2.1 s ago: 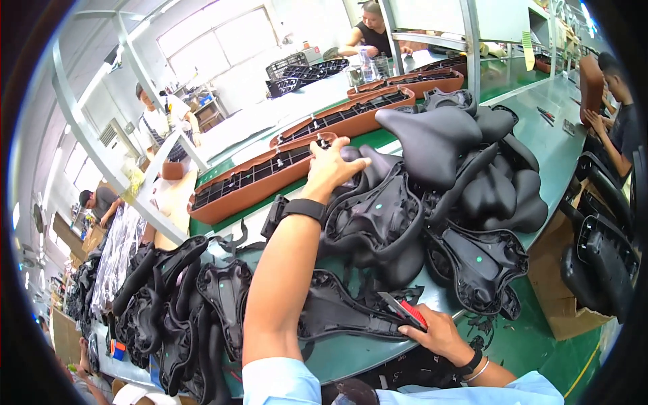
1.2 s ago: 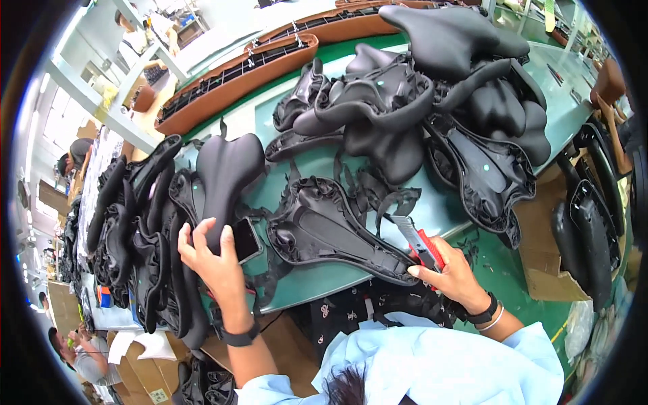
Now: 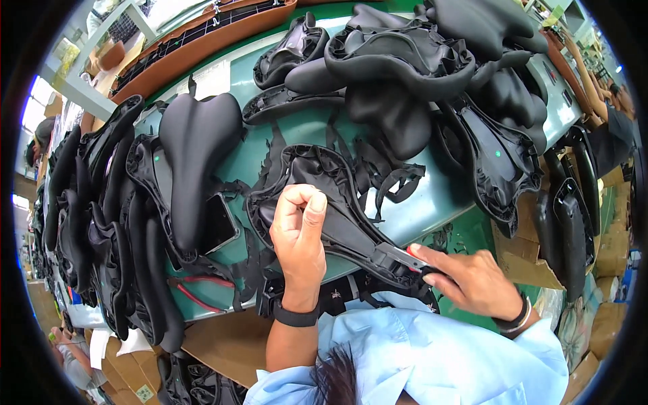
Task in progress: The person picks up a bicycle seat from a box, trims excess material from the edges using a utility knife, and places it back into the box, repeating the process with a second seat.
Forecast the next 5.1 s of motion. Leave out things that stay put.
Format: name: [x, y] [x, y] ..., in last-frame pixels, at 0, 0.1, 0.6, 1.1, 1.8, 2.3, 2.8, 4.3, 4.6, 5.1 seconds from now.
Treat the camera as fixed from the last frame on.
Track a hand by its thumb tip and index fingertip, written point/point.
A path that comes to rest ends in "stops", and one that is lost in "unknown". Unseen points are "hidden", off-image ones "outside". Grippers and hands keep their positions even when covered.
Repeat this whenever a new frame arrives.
red utility knife: [407, 260] [432, 252] [412, 233] [408, 271] [482, 221] [405, 226] [405, 244] [397, 226] [422, 262] [419, 261]
black bicycle seat: [334, 218] [331, 209] [325, 205] [322, 208] [351, 241] [338, 257] [319, 251] [344, 267] [348, 268] [350, 260]
left hand: [325, 201]/[324, 202] [341, 212]/[337, 221] [370, 232]/[357, 233] [357, 233]/[351, 237] [296, 263]/[297, 230] [310, 243]/[284, 231] [299, 223]/[294, 200] [361, 236]/[350, 245] [293, 221]/[293, 249] [317, 197]/[323, 197]
right hand: [430, 277]/[418, 242] [434, 272]/[431, 235] [422, 252]/[415, 219] [428, 292]/[421, 254] [453, 239]/[465, 207] [398, 251]/[404, 215] [415, 261]/[387, 243] [424, 244]/[401, 219] [434, 284]/[423, 249] [427, 286]/[428, 244]

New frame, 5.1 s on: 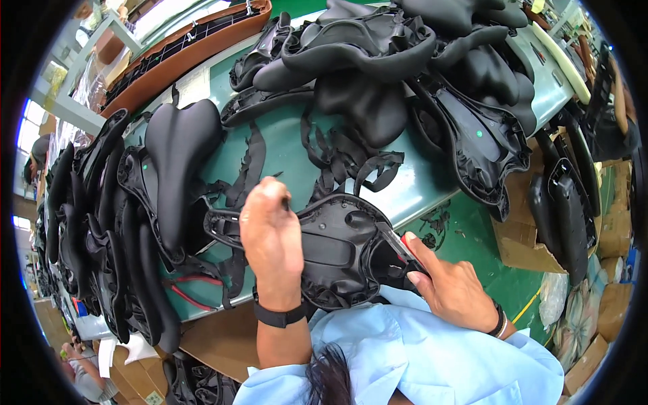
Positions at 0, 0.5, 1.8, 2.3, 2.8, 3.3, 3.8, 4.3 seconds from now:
red utility knife: [402, 249] [417, 227] [339, 210] [304, 199] [334, 187] [351, 234] [385, 233] [369, 256]
black bicycle seat: [326, 251] [305, 244] [299, 273] [307, 261] [326, 258] [309, 260] [341, 270] [258, 282]
left hand: [287, 190]/[295, 190] [267, 231]/[260, 224] [299, 288]/[255, 268] [299, 274]/[329, 279] [301, 215]/[295, 215] [252, 202]/[259, 214] [304, 304]/[314, 308] [283, 260]/[284, 250]
right hand: [413, 275]/[410, 232] [420, 249]/[420, 210] [353, 239]/[343, 191] [311, 238]/[296, 198] [347, 214]/[322, 168] [375, 265]/[358, 223] [374, 255]/[373, 230] [356, 273]/[352, 255]

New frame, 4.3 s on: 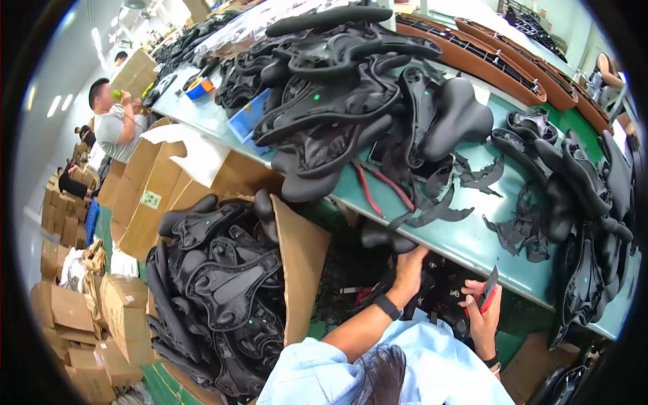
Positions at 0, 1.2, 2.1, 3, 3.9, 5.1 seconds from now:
red utility knife: [486, 294] [492, 294] [528, 274] [540, 305] [520, 291] [493, 299]
black bicycle seat with green sticker: [532, 126] [532, 126] [543, 116] [497, 247] [506, 234] [502, 253]
left hand: [425, 244]/[427, 239] [347, 265]/[350, 266] [533, 108]/[521, 101] [501, 181]/[497, 177] [500, 256]/[501, 249] [527, 242]/[524, 240]
right hand: [468, 297]/[477, 284] [478, 295]/[488, 282] [518, 269]/[523, 262] [528, 306]/[530, 295] [520, 313]/[518, 282] [492, 313]/[508, 287]

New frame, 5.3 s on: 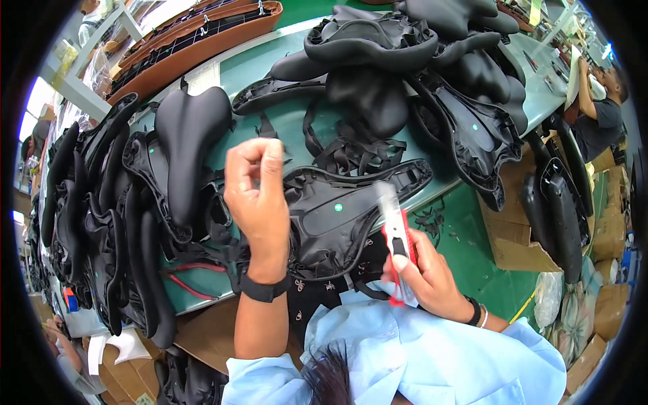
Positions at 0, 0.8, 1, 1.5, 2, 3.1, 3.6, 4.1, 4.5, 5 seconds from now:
red utility knife: [398, 243] [392, 202] [381, 197] [389, 218] [394, 240] [379, 226] [406, 218] [384, 240] [426, 221] [339, 244]
black bicycle seat with green sticker: [332, 215] [307, 245] [299, 231] [303, 236] [331, 234] [310, 200] [305, 242] [313, 249] [317, 263] [295, 244]
left hand: [286, 152]/[285, 146] [281, 227]/[254, 218] [348, 226]/[328, 234] [345, 229]/[339, 235] [332, 205]/[331, 202] [316, 191]/[289, 148] [296, 232]/[279, 208] [306, 248]/[277, 227] [317, 267]/[282, 253] [291, 251]/[259, 239]
right hand: [391, 264]/[388, 232] [393, 224]/[389, 177] [388, 223]/[383, 179] [402, 241]/[371, 211] [413, 267]/[400, 225] [382, 236]/[380, 214] [409, 233]/[406, 194] [392, 265]/[388, 219] [411, 245]/[418, 199] [343, 281]/[331, 235]

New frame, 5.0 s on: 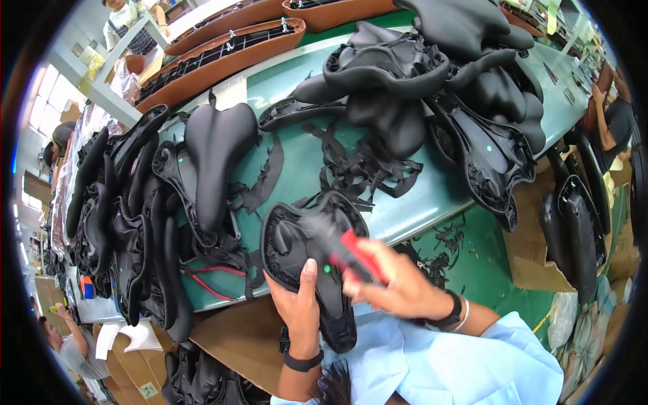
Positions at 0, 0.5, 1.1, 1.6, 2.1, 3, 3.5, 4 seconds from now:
red utility knife: [354, 258] [383, 242] [393, 286] [342, 291] [405, 198] [264, 347] [268, 350] [281, 344]
black bicycle seat with green sticker: [316, 255] [307, 272] [315, 279] [303, 270] [229, 290] hidden hidden hidden
red-handled pliers: [211, 277] [211, 277] [211, 277] [211, 277] [215, 274] [221, 267] [262, 282] [298, 322]
left hand: [311, 261]/[283, 248] [299, 273]/[276, 250] [312, 285]/[277, 274] [300, 275]/[270, 263] [202, 319]/[208, 292] [246, 337]/[267, 332] [267, 355]/[274, 336] [281, 351]/[292, 334]
right hand: [355, 292]/[349, 250] [392, 261]/[379, 225] [397, 301]/[398, 257] [344, 315]/[328, 279] [395, 223]/[396, 188] [237, 283]/[229, 265] [288, 303]/[291, 296] [319, 332]/[309, 319]

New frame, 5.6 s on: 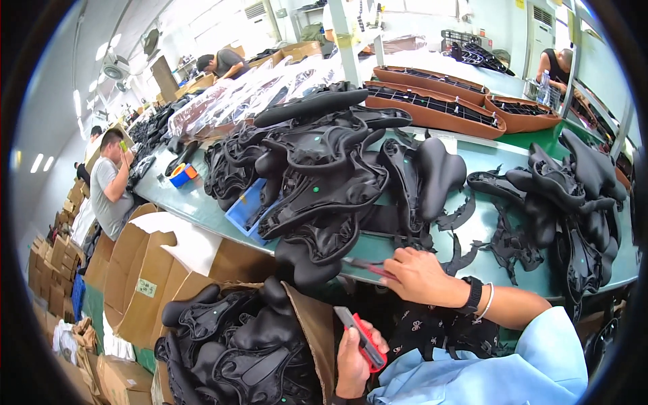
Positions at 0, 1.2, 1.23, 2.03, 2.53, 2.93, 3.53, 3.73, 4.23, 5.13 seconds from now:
red utility knife: [362, 339] [519, 298] [524, 296] [510, 249] [493, 243] [496, 237] [508, 232] [526, 248] [518, 277] [531, 298]
black bicycle seat with green sticker: [437, 174] [475, 170] [489, 181] [484, 260] [481, 255] [483, 256] [482, 261] [482, 260] [486, 253] [478, 262]
red-handled pliers: [377, 268] hidden hidden [415, 252] stops
left hand: [351, 328]/[371, 326] [500, 207]/[502, 175] [509, 229]/[524, 199] [491, 260]/[489, 257] [495, 263]/[494, 260] [497, 262]/[496, 256] [502, 262]/[499, 253] [497, 259]/[497, 256] [505, 259]/[502, 257] [469, 268]/[463, 254]
right hand: [382, 284]/[392, 272] [517, 304]/[515, 296] [523, 301]/[520, 293] [515, 269]/[521, 246] [505, 258]/[508, 242] [505, 253]/[505, 236] [510, 251]/[512, 232] [526, 264]/[529, 234] [526, 296]/[524, 269] [518, 312]/[528, 292]

